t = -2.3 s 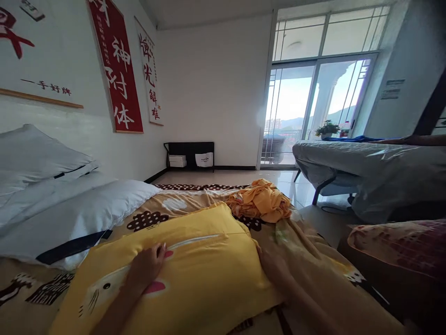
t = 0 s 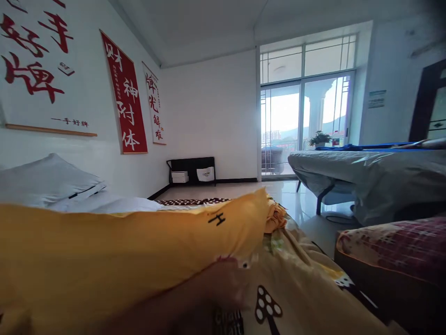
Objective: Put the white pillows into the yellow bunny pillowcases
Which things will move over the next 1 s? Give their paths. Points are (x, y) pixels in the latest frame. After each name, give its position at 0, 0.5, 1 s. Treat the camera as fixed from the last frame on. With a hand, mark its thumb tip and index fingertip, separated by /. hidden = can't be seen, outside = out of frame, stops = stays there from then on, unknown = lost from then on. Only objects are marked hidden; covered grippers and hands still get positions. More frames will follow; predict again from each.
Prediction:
pillow in yellow bunny pillowcase: (132, 261) (149, 269) (173, 282)
left hand: (248, 310)/(231, 291) (247, 321)/(225, 307) (220, 264)/(213, 276)

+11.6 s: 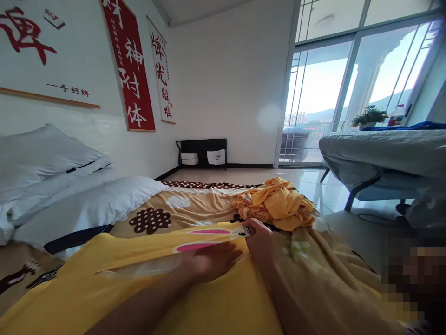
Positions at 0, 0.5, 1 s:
pillow in yellow bunny pillowcase: (157, 279) (149, 286) (145, 263)
right hand: (247, 235)/(241, 230) (246, 242)/(237, 235) (243, 226)/(235, 213)

